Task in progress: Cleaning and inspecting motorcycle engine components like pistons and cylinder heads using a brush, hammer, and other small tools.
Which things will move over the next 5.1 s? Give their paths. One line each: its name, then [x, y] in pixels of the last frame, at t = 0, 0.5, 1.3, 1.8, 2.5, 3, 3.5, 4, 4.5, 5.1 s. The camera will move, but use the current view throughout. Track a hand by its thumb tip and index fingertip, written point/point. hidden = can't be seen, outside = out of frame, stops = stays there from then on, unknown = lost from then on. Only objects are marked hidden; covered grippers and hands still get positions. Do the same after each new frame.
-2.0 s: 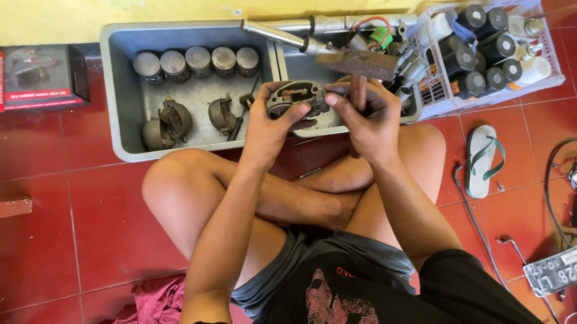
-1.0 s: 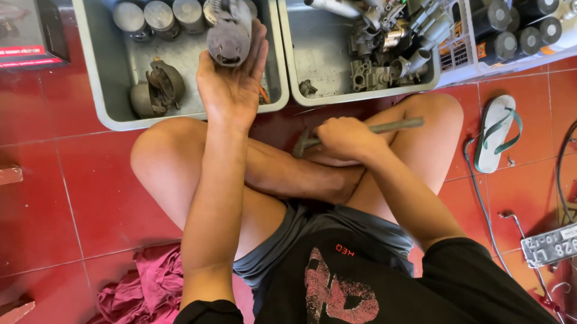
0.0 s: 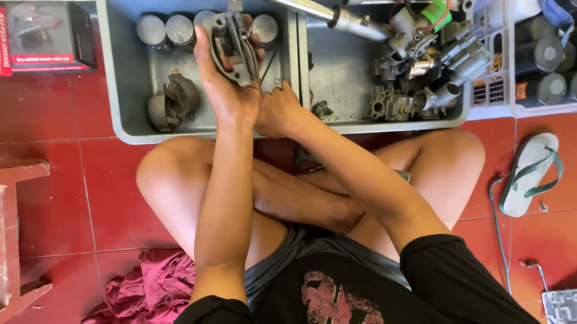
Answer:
orange-handled paintbrush: [290, 93] [312, 79] [344, 102] [369, 80] [342, 94] [366, 86] [398, 58] [337, 96] [348, 79] [348, 94]
gray metal brake caliper with spring: [233, 47] [227, 41] [310, 61] [314, 61] [325, 64] [309, 65] [315, 61] [321, 56] [314, 67] [300, 67]
left hand: [194, 32]/[227, 16] [199, 33]/[235, 18] [276, 55]/[290, 49] [277, 53]/[299, 42] [294, 56]/[318, 50] [278, 57]/[298, 55] [291, 58]/[302, 53] [294, 65]/[302, 53] [277, 60]/[297, 54] [262, 59]/[288, 56]
right hand: [262, 115]/[270, 106] [308, 93]/[314, 72] [356, 94]/[350, 88] [360, 78]/[351, 74] [305, 109]/[322, 80] [343, 80]/[346, 54] [400, 61]/[406, 56] [336, 96]/[338, 91] [345, 82]/[350, 71] [344, 100]/[345, 87]

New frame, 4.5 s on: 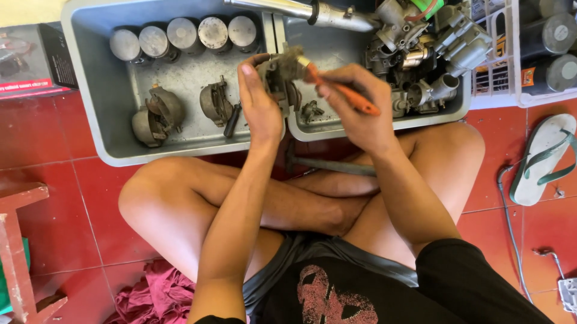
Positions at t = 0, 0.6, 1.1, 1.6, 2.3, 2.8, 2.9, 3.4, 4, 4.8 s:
orange-handled paintbrush: [326, 83] [326, 101] [321, 107] [292, 90] [212, 57] [162, 36] [152, 32] [196, 106] [291, 170] [354, 98]
gray metal brake caliper with spring: [278, 83] [266, 83] [271, 89] [267, 69] [197, 106] [188, 107] stops
gray metal brake caliper with round plate: [165, 108] [165, 108] [165, 108] [165, 108] [165, 108] [144, 73] [138, 63] [87, 107] [207, 175] [303, 128]
left hand: [245, 70]/[270, 58] [230, 69]/[261, 60] [244, 69]/[272, 66] [232, 74]/[251, 45] [75, 58]/[91, 37] [2, 106]/[4, 94] [2, 107]/[3, 93] [52, 88]/[84, 49] [200, 76]/[235, 117] [295, 89]/[311, 91]
right hand: [323, 87]/[327, 74] [323, 108]/[322, 95] [322, 112]/[319, 112] [270, 97]/[269, 46] [165, 84]/[173, 70] [152, 72]/[164, 56] [135, 59]/[150, 39] [153, 109]/[174, 97] [236, 163]/[218, 122] [318, 93]/[313, 90]

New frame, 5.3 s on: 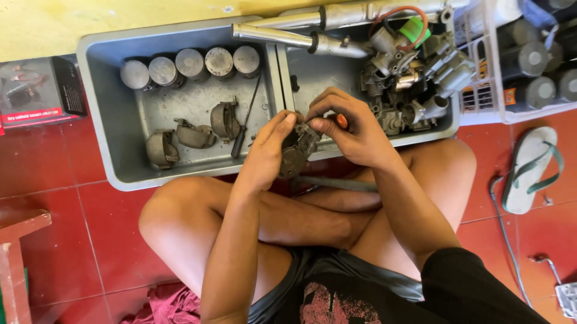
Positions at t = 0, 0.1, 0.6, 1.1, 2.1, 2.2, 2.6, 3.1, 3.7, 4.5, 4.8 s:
orange-handled paintbrush: [341, 121] [341, 132] [316, 141] [301, 140] [242, 129] [243, 110] [222, 117] [197, 114] [276, 121] [408, 132] [418, 129]
gray metal brake caliper with round plate: [298, 148] [294, 159] [266, 170] [262, 173] [214, 137] [227, 126] [227, 152] stops
gray metal brake caliper: [162, 149] [162, 149] [162, 149] [162, 149] [162, 149] [162, 149] [162, 149] [173, 134] [312, 177] [331, 179] [337, 180]
left hand: [293, 119]/[306, 124] [290, 124]/[306, 133] [257, 127]/[284, 125] [264, 148]/[283, 133] [197, 135]/[202, 95] [178, 137]/[170, 93] [63, 145]/[70, 131] [87, 135]/[86, 115] [267, 94]/[282, 94] [320, 166]/[319, 170] [332, 192]/[332, 171]
right hand: [312, 119]/[307, 119] [307, 128]/[304, 128] [279, 138]/[277, 134] [271, 139]/[270, 135] [210, 152]/[209, 85] [219, 139]/[217, 85] [193, 132]/[206, 124] [186, 148]/[151, 108] [309, 84]/[310, 87] [443, 107]/[389, 101] [456, 102]/[423, 98]

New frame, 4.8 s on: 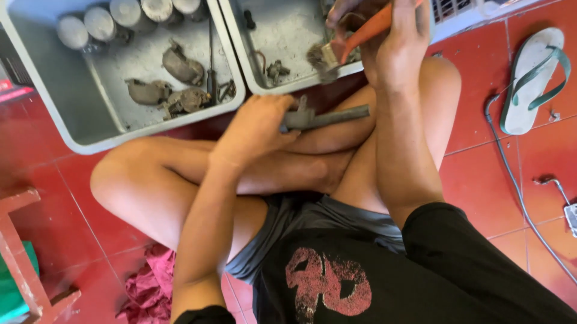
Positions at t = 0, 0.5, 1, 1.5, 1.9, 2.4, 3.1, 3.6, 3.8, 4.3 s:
orange-handled paintbrush: [361, 36] [304, 34] outside [274, 19] [280, 14] [245, 22] [175, 21] [178, 73] [175, 74] [139, 61]
gray metal brake caliper with round plate: [186, 102] [186, 102] [186, 102] [186, 102] [186, 102] [186, 102] [186, 102] [186, 102] [179, 92] [94, 93]
gray metal brake caliper: [296, 117] [262, 66] [180, 25] [220, 49] [226, 41] [137, 32] outside outside outside outside
left hand: [292, 131]/[289, 108] [265, 100]/[270, 65] [144, 20]/[195, 3] [192, 23]/[245, 30] [178, 19]/[236, 9] [135, 34]/[123, 21] outside outside outside outside/[1, 43]
right hand: outside [270, 47]/[264, 26] outside [237, 34]/outside [238, 16]/[234, 2] [216, 9]/outside [167, 56]/[162, 38] [197, 96]/[187, 74] [196, 97]/[176, 73] [131, 96]/[71, 37]

